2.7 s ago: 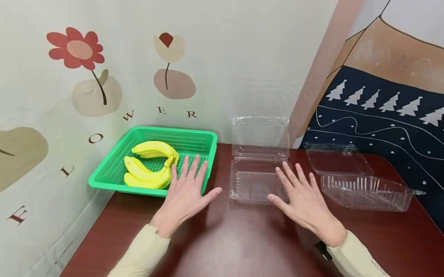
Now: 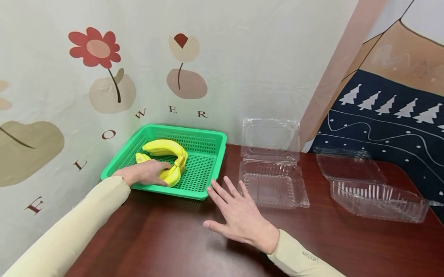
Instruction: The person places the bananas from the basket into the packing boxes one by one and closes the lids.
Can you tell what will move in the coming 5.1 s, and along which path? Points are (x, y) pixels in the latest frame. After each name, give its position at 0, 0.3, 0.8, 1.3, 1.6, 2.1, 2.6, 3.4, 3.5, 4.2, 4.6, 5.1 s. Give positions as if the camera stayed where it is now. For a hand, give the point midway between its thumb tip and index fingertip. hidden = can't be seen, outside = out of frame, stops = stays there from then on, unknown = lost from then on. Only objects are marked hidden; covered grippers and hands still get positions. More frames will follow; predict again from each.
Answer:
yellow banana bunch: (162, 172) (163, 172) (159, 162) (165, 155) (178, 156) (213, 157) (248, 163) (268, 176) (268, 175) (276, 184) stops
left hand: (165, 177) (162, 177) (156, 168) (163, 159) (178, 159) (212, 160) (245, 170) (271, 178) (271, 178) (282, 187) (282, 191) (279, 194)

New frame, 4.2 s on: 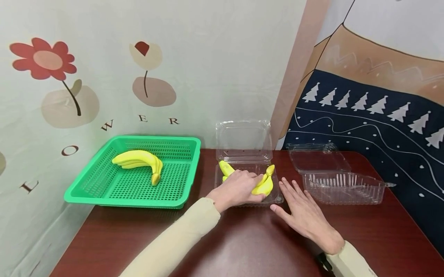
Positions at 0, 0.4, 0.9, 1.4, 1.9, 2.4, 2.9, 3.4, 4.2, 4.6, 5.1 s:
left hand: (257, 186) (257, 190) (256, 193) (253, 181) (223, 161) (211, 155) (212, 151) (210, 150) (204, 149) (205, 156) (207, 163)

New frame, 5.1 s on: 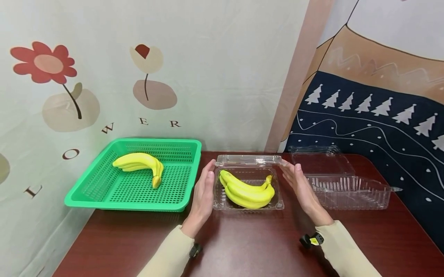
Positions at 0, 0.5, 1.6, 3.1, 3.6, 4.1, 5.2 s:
left hand: (207, 166) (208, 172) (210, 189) (210, 198) (210, 195) stops
right hand: (282, 162) (281, 168) (273, 188) (273, 192) stops

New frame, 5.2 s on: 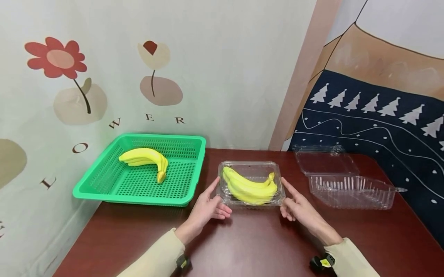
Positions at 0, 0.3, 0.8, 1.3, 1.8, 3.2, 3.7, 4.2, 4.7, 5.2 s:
left hand: (213, 188) (213, 189) (213, 190) (214, 194) (221, 190) (201, 181) (182, 178) (165, 172) (152, 166) (147, 161)
right hand: (276, 190) (274, 191) (274, 190) (276, 188) (270, 189) (268, 186) (245, 191) (223, 196) (197, 203) (181, 207)

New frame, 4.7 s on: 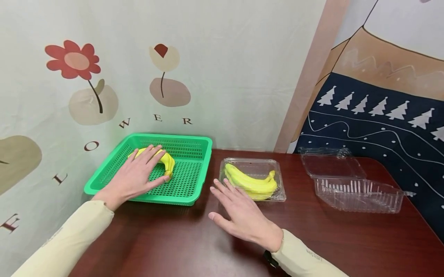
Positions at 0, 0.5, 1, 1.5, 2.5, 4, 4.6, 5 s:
yellow banana bunch: (154, 155) (154, 155) (154, 155) (159, 156) (160, 165) (165, 151) (190, 146) (212, 150)
left hand: (160, 165) (155, 160) (159, 156) (153, 156) (159, 167) (155, 151) (176, 147) (198, 152)
right hand: (204, 201) (188, 205) unknown

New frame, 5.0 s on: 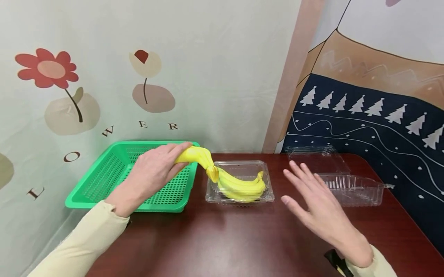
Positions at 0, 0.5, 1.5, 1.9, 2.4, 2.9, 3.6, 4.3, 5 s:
yellow banana bunch: (192, 156) (210, 160) (226, 163) (231, 162) (262, 161) (302, 176) (331, 188) (322, 192) (321, 196)
clear plastic clamshell box: (337, 182) (337, 182) (334, 181) (327, 184) (322, 188) (318, 194) (310, 195) stops
left hand: (183, 157) (202, 159) (219, 162) (223, 162) (253, 162) (296, 175) (327, 187) (315, 189) (321, 198)
right hand: (278, 184) (344, 165) (377, 180) (364, 191) (357, 203) (350, 208) (342, 210) stops

